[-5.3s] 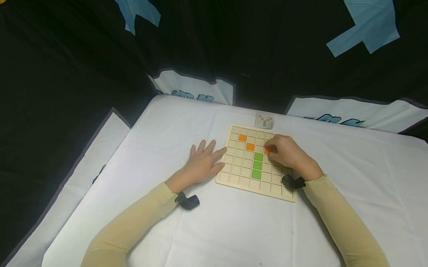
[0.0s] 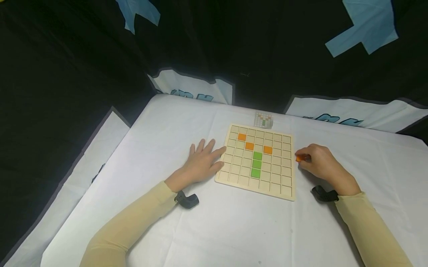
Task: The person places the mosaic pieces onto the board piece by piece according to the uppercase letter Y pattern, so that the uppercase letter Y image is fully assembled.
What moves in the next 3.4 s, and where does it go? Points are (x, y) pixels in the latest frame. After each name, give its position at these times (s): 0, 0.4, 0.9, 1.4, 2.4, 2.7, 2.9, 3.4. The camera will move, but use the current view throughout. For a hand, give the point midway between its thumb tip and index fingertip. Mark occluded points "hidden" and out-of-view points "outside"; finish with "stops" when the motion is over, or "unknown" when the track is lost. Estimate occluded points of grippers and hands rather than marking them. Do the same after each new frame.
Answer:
orange square mosaic tile: (300, 159) (299, 156) (295, 150) (287, 147) (278, 144) (277, 144) (277, 145) hidden
right hand: (292, 158) (291, 155) (287, 151) (280, 147) (272, 144) stops

